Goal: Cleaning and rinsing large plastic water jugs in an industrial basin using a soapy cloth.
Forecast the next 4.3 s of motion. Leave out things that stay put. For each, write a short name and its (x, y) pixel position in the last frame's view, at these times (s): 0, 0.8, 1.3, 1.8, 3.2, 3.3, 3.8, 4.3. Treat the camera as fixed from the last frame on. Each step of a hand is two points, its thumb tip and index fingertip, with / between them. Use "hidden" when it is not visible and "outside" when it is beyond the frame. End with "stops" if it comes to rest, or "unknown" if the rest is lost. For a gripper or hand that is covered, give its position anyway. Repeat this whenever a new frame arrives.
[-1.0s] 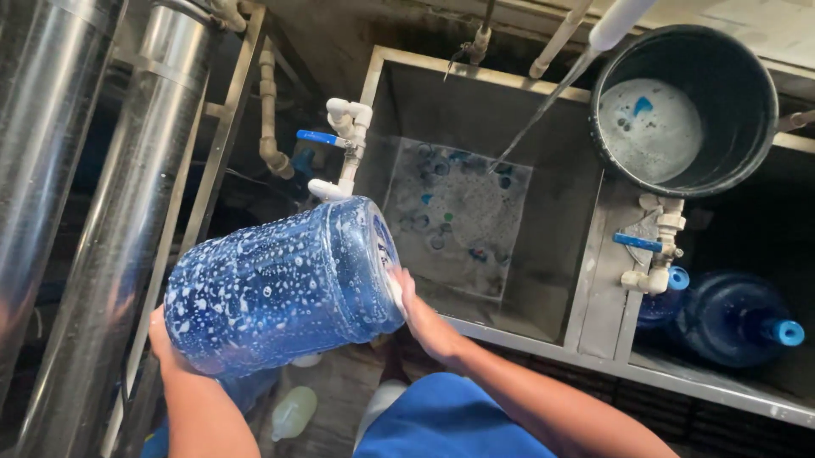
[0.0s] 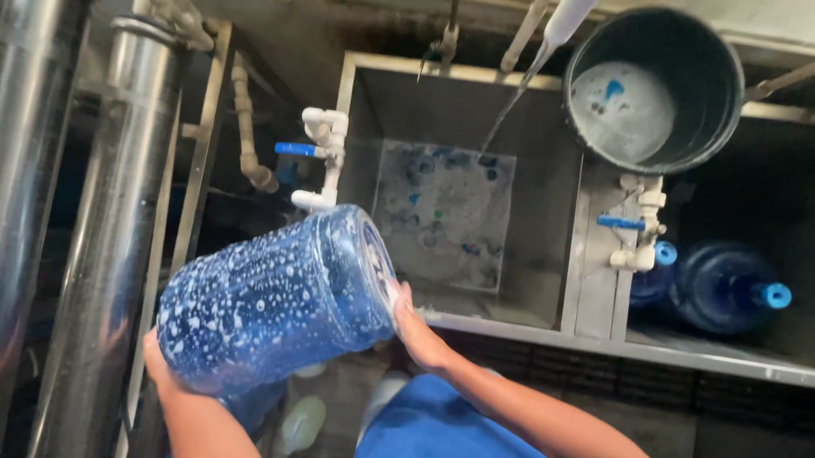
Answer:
large soapy blue water jug: (275, 300) (269, 306) (271, 300) (269, 298) outside outside outside (505, 334)
white soapy cloth: (392, 294) (362, 251) (396, 245) (430, 239) (659, 379) (660, 382) (666, 356) (608, 173)
left hand: (154, 317)/(170, 316) (155, 321)/(175, 318) (144, 323)/(168, 316) (127, 317)/(150, 319) outside outside outside (539, 247)/(518, 209)
right hand: (394, 294)/(385, 271) (376, 238)/(369, 221) (377, 255)/(380, 266) (397, 264)/(399, 262) (713, 428)/(706, 418) (710, 428)/(706, 420) (733, 405)/(715, 400) (701, 234)/(696, 222)

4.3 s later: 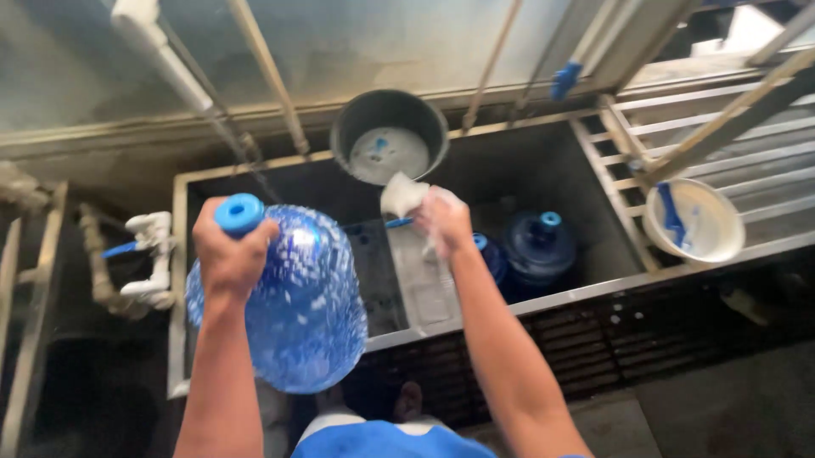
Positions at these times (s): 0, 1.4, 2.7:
large soapy blue water jug: (283, 295) (164, 308) (308, 229)
white soapy cloth: (404, 195) (381, 162) (381, 162)
left hand: (274, 227)/(249, 209) (94, 291)/(95, 267) (269, 189)/(256, 174)
right hand: (427, 200)/(430, 196) (406, 294)/(403, 294) (529, 293)/(524, 292)

